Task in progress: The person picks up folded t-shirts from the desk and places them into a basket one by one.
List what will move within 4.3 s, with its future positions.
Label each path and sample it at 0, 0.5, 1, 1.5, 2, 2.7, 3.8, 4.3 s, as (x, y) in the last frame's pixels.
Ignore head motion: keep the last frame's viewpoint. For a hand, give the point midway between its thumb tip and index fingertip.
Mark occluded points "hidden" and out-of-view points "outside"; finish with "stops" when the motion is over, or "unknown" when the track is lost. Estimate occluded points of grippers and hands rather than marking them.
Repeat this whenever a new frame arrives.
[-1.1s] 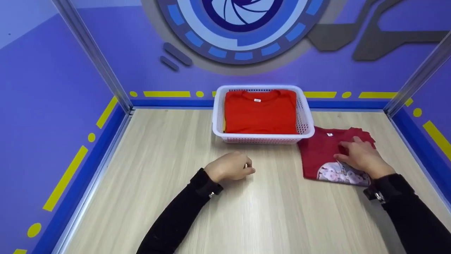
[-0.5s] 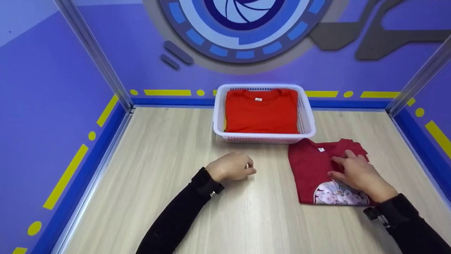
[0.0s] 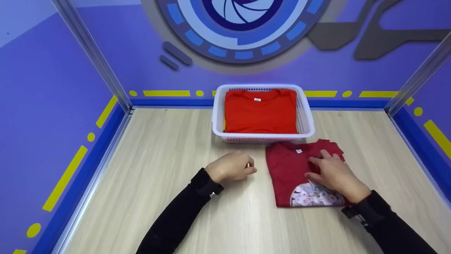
dark red t-shirt with floral print: (306, 175) (282, 173) (263, 175) (263, 174) (262, 177) (262, 176) (266, 165) (270, 138)
left hand: (256, 174) (258, 169) (254, 169) (249, 166) (241, 160) (237, 155) (242, 145) (246, 128)
right hand: (309, 170) (285, 169) (267, 169) (278, 161) (285, 156) (285, 155) (295, 145) (306, 127)

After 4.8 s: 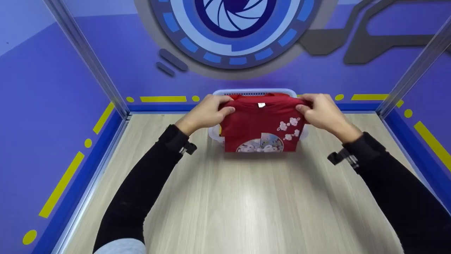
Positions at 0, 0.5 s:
left hand: (238, 112) (235, 103)
right hand: (298, 109) (288, 101)

